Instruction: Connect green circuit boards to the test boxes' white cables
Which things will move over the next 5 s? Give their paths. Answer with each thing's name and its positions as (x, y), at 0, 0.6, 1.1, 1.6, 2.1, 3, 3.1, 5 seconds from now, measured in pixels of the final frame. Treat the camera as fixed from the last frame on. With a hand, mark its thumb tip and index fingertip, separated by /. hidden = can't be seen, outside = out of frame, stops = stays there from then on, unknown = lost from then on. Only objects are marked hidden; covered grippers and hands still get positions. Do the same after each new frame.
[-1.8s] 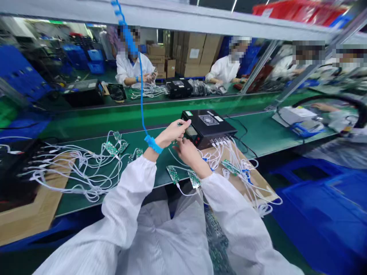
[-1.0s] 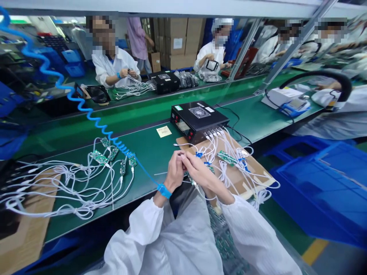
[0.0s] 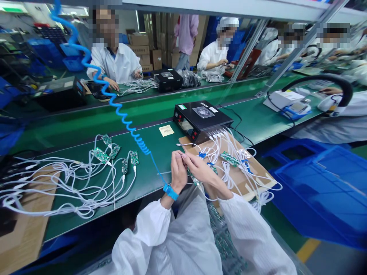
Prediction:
green circuit board: (182, 156) (176, 155) (172, 149) (181, 149) (182, 150) (184, 145) (188, 144) (249, 135)
green circuit board: (231, 159) (231, 159) (231, 159) (231, 159) (231, 159) (231, 159) (231, 159) (248, 138)
left hand: (178, 154)/(184, 157) (166, 144)/(170, 147) (176, 139)/(174, 146) (176, 142)/(179, 142) (178, 137)/(179, 141) (188, 130)/(190, 131) (195, 131)/(195, 131) (263, 127)/(258, 139)
right hand: (182, 155)/(184, 165) (185, 162)/(186, 169) (184, 166)/(184, 170) (186, 166)/(184, 168) (186, 163)/(184, 164) (176, 177)/(182, 167) (201, 162)/(203, 158) (264, 133)/(255, 144)

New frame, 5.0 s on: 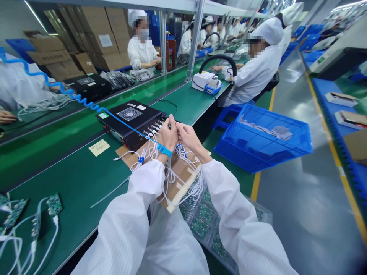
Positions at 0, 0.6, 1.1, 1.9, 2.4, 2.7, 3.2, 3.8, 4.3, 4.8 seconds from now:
green circuit board: (169, 126) (159, 124) (160, 117) (142, 118) (119, 150) (117, 180) (110, 196) (119, 188) (124, 189) (121, 190)
green circuit board: (175, 127) (171, 134) (172, 131) hidden hidden hidden hidden hidden hidden hidden
left hand: (175, 115)/(177, 126) (160, 110)/(164, 122) (163, 104)/(165, 115) (151, 102)/(150, 110) (126, 129)/(125, 136) (136, 165)/(129, 172) (124, 191)/(124, 190) (126, 180)/(132, 178) (125, 181)/(134, 180) (122, 180)/(131, 180)
right hand: (174, 121)/(177, 132) (170, 138)/(173, 140) (173, 135)/(172, 138) (173, 148)/(178, 144) (179, 152)/(181, 148) (167, 167)/(167, 155) (131, 192)/(133, 191) (131, 181)/(134, 181) (129, 185)/(134, 186) (131, 186)/(133, 183)

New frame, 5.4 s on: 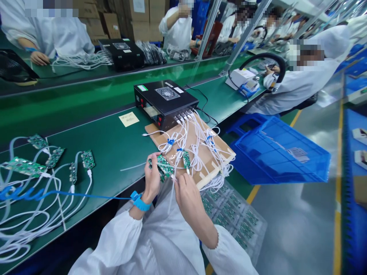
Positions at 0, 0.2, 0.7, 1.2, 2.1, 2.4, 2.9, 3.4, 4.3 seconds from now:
green circuit board: (153, 163) (156, 162) (144, 152) (160, 151) (188, 155) (189, 156) (183, 153) (185, 149) (164, 161)
green circuit board: (165, 167) (167, 168) (155, 156) (166, 160) hidden hidden hidden hidden hidden
left hand: (155, 154)/(159, 155) (165, 156)/(162, 153) (151, 144)/(148, 144) (170, 142)/(166, 144) (195, 148)/(198, 152) (194, 148)/(197, 151) (189, 145)/(192, 150) (190, 142)/(189, 143) (170, 148)/(170, 146)
right hand: (175, 180)/(174, 180) (173, 177)/(171, 175) (170, 177)/(171, 173) (186, 152)/(186, 151) (195, 149)/(198, 160) (195, 149)/(199, 161) (199, 150)/(198, 161) (196, 166)/(198, 173) (192, 166)/(195, 152)

